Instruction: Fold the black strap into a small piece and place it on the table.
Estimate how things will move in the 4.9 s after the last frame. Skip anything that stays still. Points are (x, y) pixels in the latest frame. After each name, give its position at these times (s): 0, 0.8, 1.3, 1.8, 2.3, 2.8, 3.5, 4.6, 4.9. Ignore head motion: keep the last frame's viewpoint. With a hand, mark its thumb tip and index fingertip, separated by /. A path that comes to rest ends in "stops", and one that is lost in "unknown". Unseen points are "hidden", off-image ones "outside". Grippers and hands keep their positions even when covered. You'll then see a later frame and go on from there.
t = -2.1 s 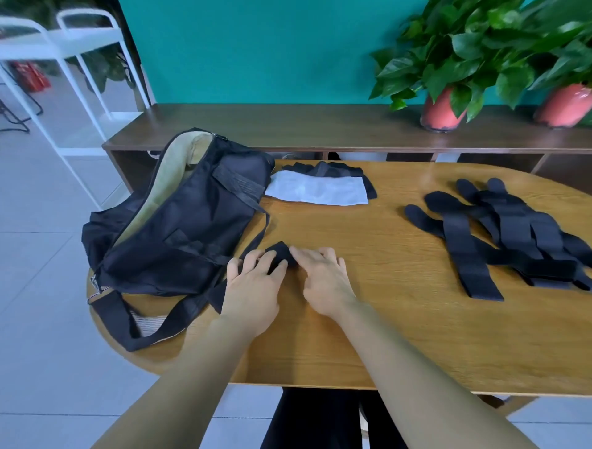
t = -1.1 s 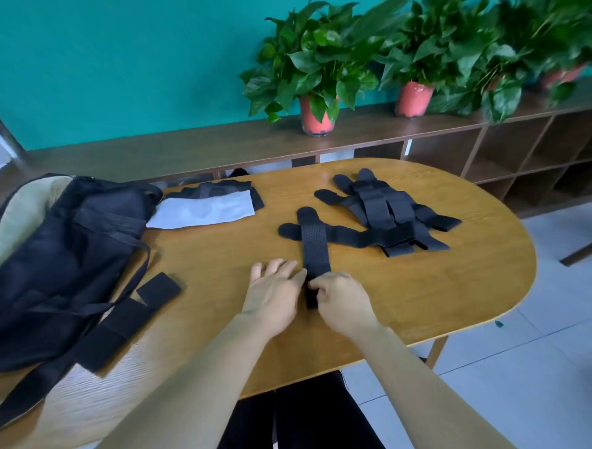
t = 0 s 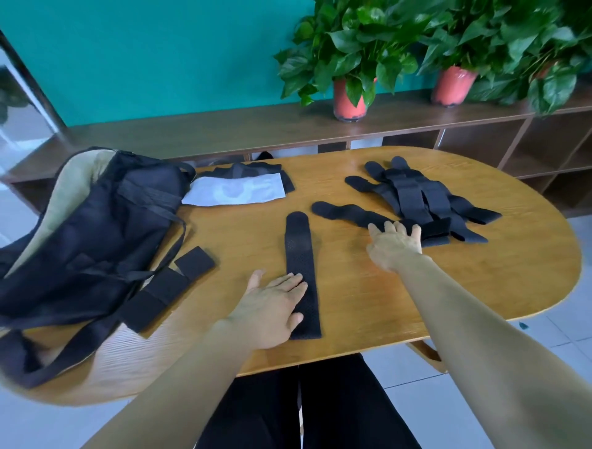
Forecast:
black elastic strap: (302, 273) (295, 270) (274, 273) (271, 278) (273, 271) (278, 267) (274, 270) stops
left hand: (302, 306)/(307, 273) (299, 316)/(302, 289) (283, 316)/(285, 291) (274, 334)/(277, 286) (274, 291)/(269, 263) (276, 292)/(277, 276) (281, 307)/(287, 282) (270, 297)/(270, 276) (277, 307)/(276, 290)
right hand: (377, 241)/(373, 221) (303, 264)/(294, 251) (284, 261)/(269, 245) (309, 328)/(287, 283) (294, 289)/(296, 277) (293, 294)/(296, 277) (295, 321)/(293, 299) (294, 281)/(298, 272) (298, 290)/(294, 286)

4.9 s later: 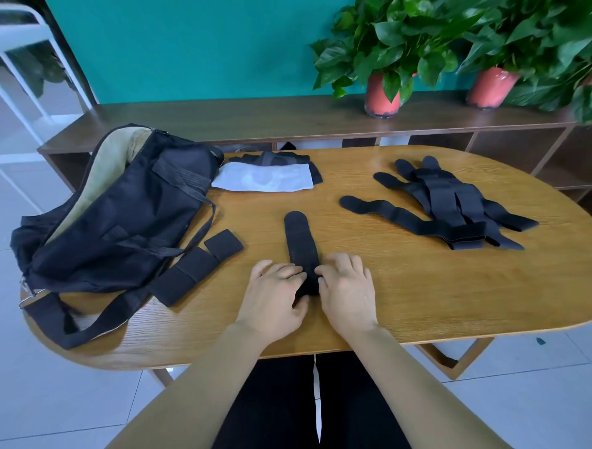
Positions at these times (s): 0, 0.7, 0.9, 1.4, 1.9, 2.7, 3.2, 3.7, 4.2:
black elastic strap: (303, 255) (305, 264) (305, 262) (307, 263) (308, 276) (303, 271) (306, 272) (265, 279) (211, 301)
left hand: (305, 295)/(303, 278) (288, 279)/(288, 276) (290, 273)/(283, 282) (297, 268)/(295, 257) (302, 306)/(310, 276) (300, 272)/(294, 273) (295, 285)/(300, 269) (264, 299)/(263, 287) (213, 321)/(207, 319)
right hand: (326, 280)/(322, 276) (324, 280)/(318, 283) (327, 276)/(322, 289) (324, 291)/(321, 289) (331, 307)/(314, 285) (323, 270)/(321, 267) (318, 282)/(312, 271) (280, 281)/(273, 272) (226, 295)/(213, 285)

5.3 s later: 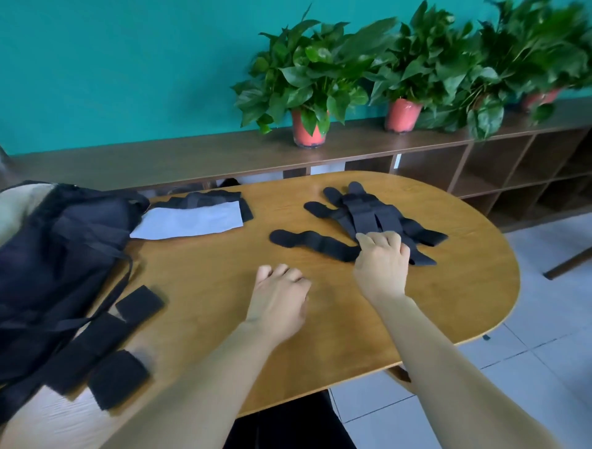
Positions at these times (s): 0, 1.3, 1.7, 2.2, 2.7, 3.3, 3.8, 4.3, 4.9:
black elastic strap: (331, 247) (295, 286) (303, 296) (293, 300) (284, 306) (263, 308) (261, 301) (265, 298) (264, 296)
left hand: (305, 290)/(310, 284) (298, 323)/(308, 301) (297, 313)/(300, 298) (292, 340)/(293, 307) (282, 353)/(280, 324) (252, 334)/(260, 323) (254, 371)/(255, 323) (253, 338)/(256, 320) (255, 347)/(260, 328)
right hand: (368, 257)/(363, 241) (353, 280)/(343, 258) (342, 283)/(328, 280) (289, 324)/(289, 291) (287, 287)/(286, 263) (280, 296)/(273, 269) (284, 361)/(271, 317) (280, 326)/(283, 307) (281, 344)/(280, 338)

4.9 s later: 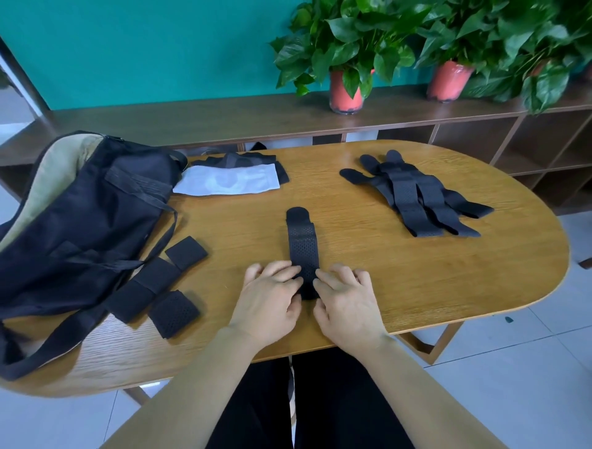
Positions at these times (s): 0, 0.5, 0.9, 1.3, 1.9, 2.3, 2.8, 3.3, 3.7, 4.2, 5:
black elastic strap: (303, 255) (300, 262) (299, 249) (298, 249) (300, 254) (297, 251) (294, 249) (294, 249) (293, 261) stops
left hand: (297, 298)/(300, 283) (288, 291)/(300, 284) (288, 276)/(288, 274) (289, 272)/(284, 251) (297, 283)/(302, 262) (288, 268)/(285, 250) (286, 258)/(281, 261) (286, 264)/(290, 239) (288, 287)/(291, 253) (274, 269)/(269, 285) (276, 271)/(284, 254)
right hand: (323, 298)/(320, 293) (317, 308)/(311, 296) (314, 272)/(319, 256) (312, 284)/(313, 280) (321, 293)/(313, 281) (314, 268)/(315, 264) (309, 258)/(312, 259) (310, 266)/(306, 259) (305, 291)/(303, 274) (302, 265)/(304, 255) (300, 264)/(292, 255)

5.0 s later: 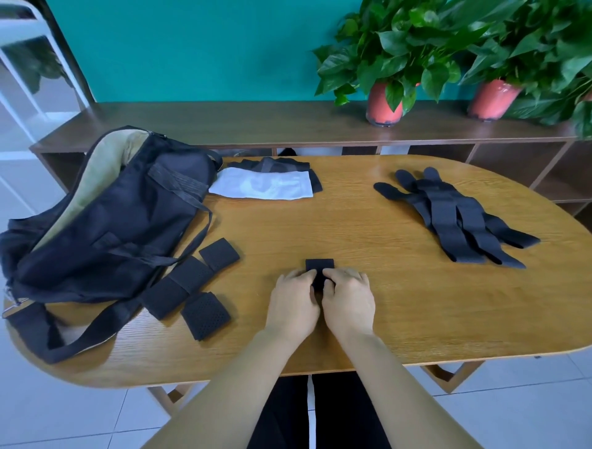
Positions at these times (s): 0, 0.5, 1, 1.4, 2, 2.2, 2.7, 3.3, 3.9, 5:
black elastic strap: (319, 273) (271, 258) (165, 277) (169, 281) (159, 285) stops
black elastic strap: (445, 220) (445, 220) (445, 220) (445, 220) (445, 220) (445, 220) (446, 219) (415, 244) (380, 254) (346, 269)
left hand: (309, 283)/(317, 267) (257, 284)/(267, 274) (152, 308)/(161, 303) (152, 306)/(151, 270) (314, 277)/(324, 247) (367, 266)/(382, 238) (469, 269)/(474, 236) (430, 303)/(431, 275) (393, 309)/(396, 285) (346, 318)/(348, 320)
right hand: (333, 278)/(325, 268) (288, 274)/(276, 256) (179, 286)/(161, 272) (192, 279)/(168, 262) (358, 260)/(339, 240) (416, 255)/(401, 234) (489, 264)/(489, 239) (482, 265)/(485, 237) (445, 260)/(440, 231) (350, 243)/(348, 244)

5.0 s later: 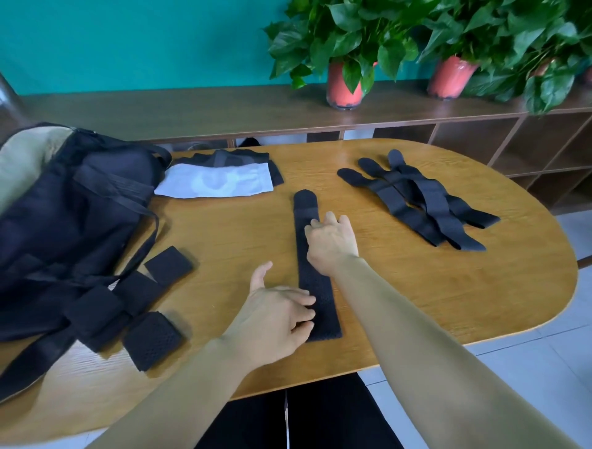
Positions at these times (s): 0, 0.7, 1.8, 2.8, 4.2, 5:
black elastic strap: (313, 266) (312, 267) (307, 253) (314, 253) (318, 270) (314, 268)
left hand: (311, 323)/(314, 324) (293, 338)/(314, 287) (306, 287)/(304, 264) (310, 282)/(305, 261) (306, 291)/(307, 278) (307, 286)/(315, 260)
right hand: (314, 239)/(312, 239) (363, 311)/(333, 264) (323, 285)/(326, 280) (333, 283)/(336, 279) (333, 299)/(333, 299) (327, 296)/(330, 278)

